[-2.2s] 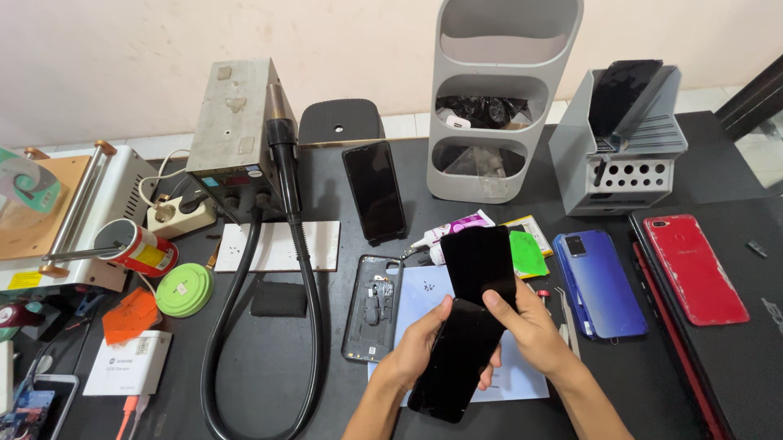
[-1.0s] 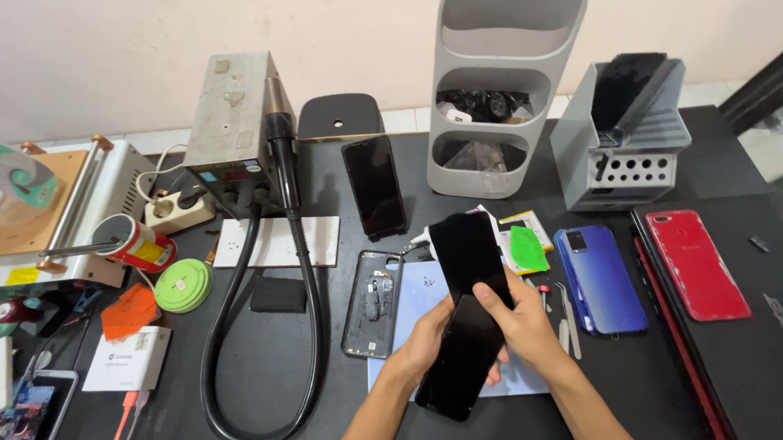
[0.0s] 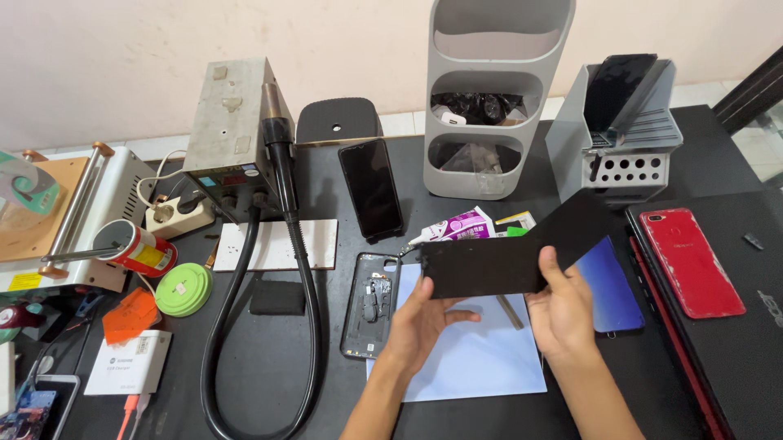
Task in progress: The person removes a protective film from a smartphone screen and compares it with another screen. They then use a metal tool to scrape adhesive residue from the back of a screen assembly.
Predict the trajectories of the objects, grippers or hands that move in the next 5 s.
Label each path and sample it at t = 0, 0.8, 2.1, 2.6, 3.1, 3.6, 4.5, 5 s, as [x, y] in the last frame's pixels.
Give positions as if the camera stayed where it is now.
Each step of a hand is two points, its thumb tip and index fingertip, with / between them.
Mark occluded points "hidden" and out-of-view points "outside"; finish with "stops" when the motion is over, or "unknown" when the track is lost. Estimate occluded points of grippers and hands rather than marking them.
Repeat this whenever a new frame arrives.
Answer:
thin black screen film: [568, 232] [493, 268] [510, 267] [516, 264] [523, 261] [536, 267] [494, 261] [465, 274]
smudged black phone screen: [481, 268] [417, 308] [438, 325] [441, 325] [449, 329] [455, 336] [407, 305] [384, 295]
phone frame with silver plate: [481, 268] [417, 308] [438, 325] [441, 325] [449, 329] [455, 336] [407, 305] [384, 295]
left hand: [427, 279]/[459, 265] [377, 273]/[405, 261] [379, 267]/[439, 265] [391, 270]/[442, 269] [398, 272]/[452, 276] [418, 281]/[464, 283] [341, 274]/[400, 266] [315, 282]/[370, 259]
right hand: [551, 252]/[537, 248] [464, 296]/[458, 292] [481, 287]/[477, 287] [470, 294]/[466, 298] [472, 290]/[471, 305] [481, 290]/[479, 304] [459, 300]/[465, 310] [436, 322]/[437, 312]

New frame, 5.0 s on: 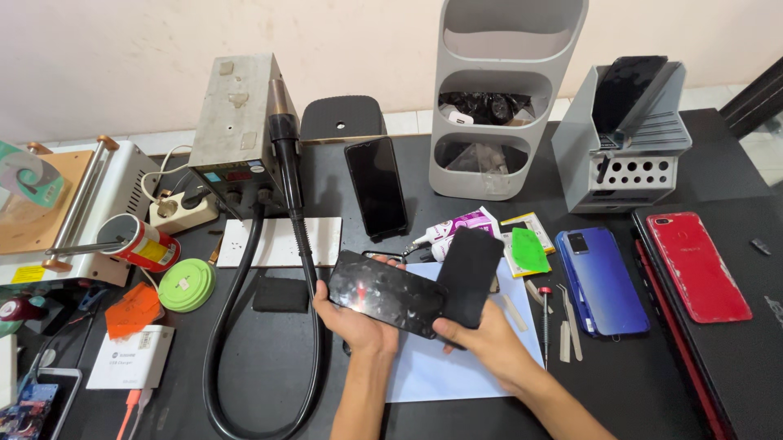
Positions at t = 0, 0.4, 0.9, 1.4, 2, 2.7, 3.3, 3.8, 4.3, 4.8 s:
thin black screen film: [469, 274] [504, 241] [535, 228] [514, 219] [537, 217] [513, 268] [482, 322] [478, 318] [480, 313] [490, 315]
smudged black phone screen: [387, 293] [426, 273] [477, 280] [479, 279] [468, 269] [438, 280] [403, 278] [404, 276] [405, 272] [398, 273]
phone frame with silver plate: [387, 293] [426, 273] [477, 280] [479, 279] [468, 269] [433, 279] [399, 277] [398, 277] [400, 276] [393, 277]
left hand: [319, 280]/[373, 257] [361, 275]/[381, 242] [484, 315]/[453, 257] [477, 311]/[452, 256] [486, 308]/[437, 254] [456, 297]/[413, 263] [410, 285]/[382, 267] [430, 284]/[388, 266] [432, 284]/[391, 260] [399, 270]/[374, 256]
right hand: [438, 322]/[440, 312] [492, 282]/[491, 284] [537, 267]/[532, 287] [543, 259]/[527, 262] [513, 276]/[517, 273] [472, 306]/[478, 289] [443, 323]/[449, 311] [451, 314]/[455, 303] [453, 313]/[459, 290] [458, 311]/[461, 302]

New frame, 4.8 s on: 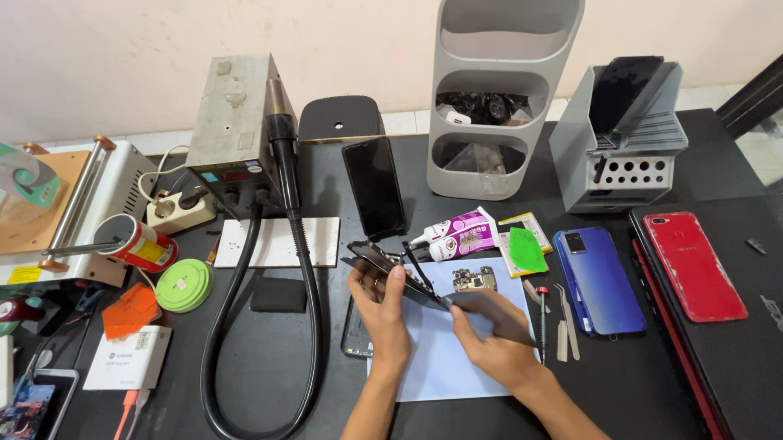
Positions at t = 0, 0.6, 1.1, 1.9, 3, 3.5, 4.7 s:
thin black screen film: [487, 314] [600, 247] [601, 261] stops
smudged black phone screen: [396, 273] [418, 291] [440, 285] [463, 285] [458, 280] [431, 285] [480, 271]
phone frame with silver plate: [391, 277] [429, 285] [446, 284] [457, 288] [458, 283] [445, 269] [480, 273]
left hand: [397, 270]/[372, 256] [420, 273]/[402, 258] [421, 271]/[417, 259] [438, 281]/[441, 264] [446, 279]/[438, 257] [459, 294]/[429, 264] [304, 233]/[321, 223]
right hand: [456, 310]/[459, 302] [565, 275]/[608, 296] [567, 263]/[591, 243] [461, 301]/[477, 256] [476, 292]/[478, 265] [451, 318]/[471, 267] [509, 268]/[461, 262]

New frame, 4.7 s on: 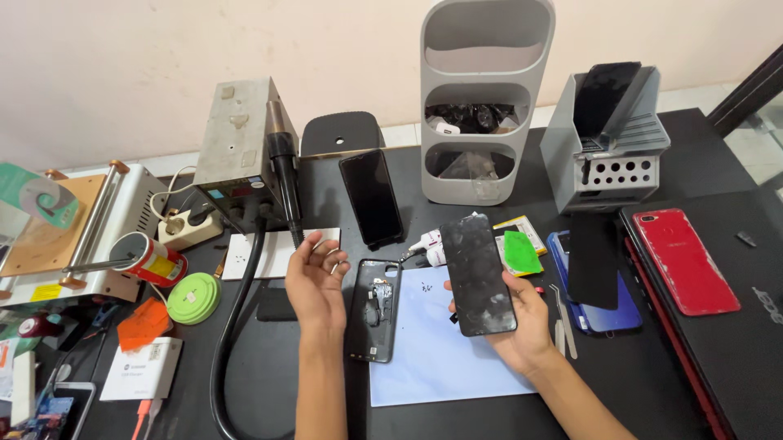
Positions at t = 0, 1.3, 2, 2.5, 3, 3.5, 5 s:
smudged black phone screen: [478, 275] [433, 281] [401, 266] [405, 267] [405, 267] [401, 266] [345, 279]
phone frame with silver plate: [478, 277] [480, 272] [523, 265] [521, 268] [523, 267] [524, 272] [508, 273]
left hand: [307, 244]/[324, 234] [437, 288]/[429, 249] [395, 267]/[388, 246] [390, 265]/[396, 242] [393, 267]/[393, 241] [403, 271]/[385, 237] [338, 260]/[343, 252]
right hand: [506, 271]/[461, 267] [473, 307]/[489, 261] [506, 281]/[529, 252] [504, 287]/[522, 249] [502, 291]/[522, 250] [491, 303]/[543, 240] [516, 288]/[504, 254]

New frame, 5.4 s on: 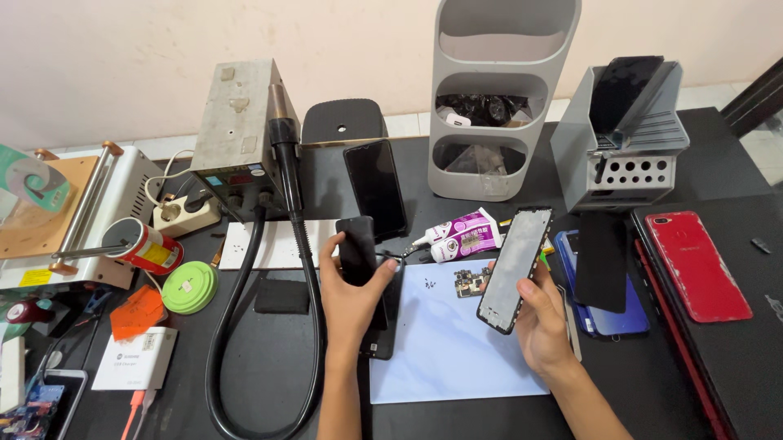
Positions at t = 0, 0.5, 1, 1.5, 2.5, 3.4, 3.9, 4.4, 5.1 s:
smudged black phone screen: [361, 269] [365, 271] [380, 288] [379, 293] [373, 297] stops
phone frame with silver plate: [515, 269] [516, 268] [512, 270] [493, 278] [462, 303] [465, 343] [481, 343] [474, 337] [474, 337]
left hand: [392, 264]/[343, 236] [398, 266]/[345, 233] [404, 286]/[366, 250] [408, 289]/[371, 256] [447, 308]/[430, 245] [449, 382]/[466, 317] [466, 382]/[477, 318] [462, 380]/[473, 316] [458, 375]/[469, 311]
right hand: [524, 283]/[510, 252] [525, 283]/[511, 253] [524, 284]/[509, 253] [509, 288]/[490, 261] [486, 291]/[474, 286] [474, 323]/[484, 316] [548, 281]/[556, 277] [562, 313]/[575, 317] [562, 342]/[576, 335]

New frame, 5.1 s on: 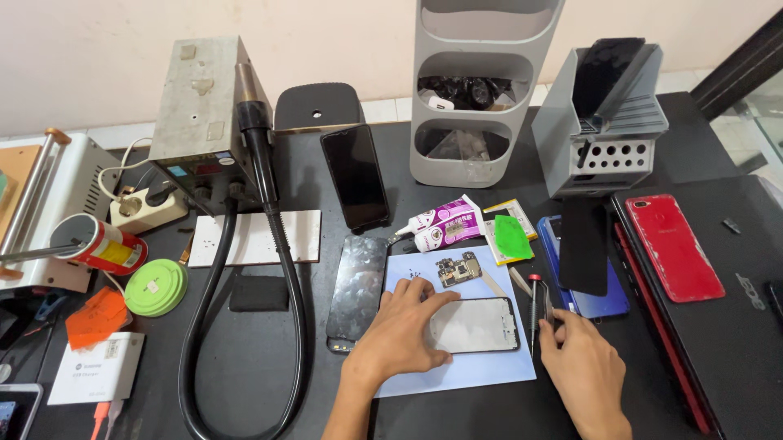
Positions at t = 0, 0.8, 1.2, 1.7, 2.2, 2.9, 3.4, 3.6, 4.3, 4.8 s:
small flat metal scraper: [548, 320] [474, 260] [491, 271] [490, 262] [483, 272] [486, 284] [490, 300] [494, 301] [491, 299] [481, 296]
left hand: [445, 364]/[454, 299] [447, 353]/[446, 318] [452, 352]/[451, 324] [449, 356]/[457, 329] [450, 359]/[456, 331] [435, 336]/[449, 310] [450, 342]/[464, 312] [450, 344]/[462, 310] [449, 343]/[462, 310] [451, 348]/[464, 311]
right hand: [544, 326]/[557, 318] [476, 269]/[473, 254] [477, 282]/[484, 266] [486, 279]/[495, 264] [482, 278]/[482, 265] [490, 293]/[484, 272] [508, 317]/[500, 297] [512, 314]/[506, 300] [512, 312]/[506, 300] [504, 312]/[495, 300]

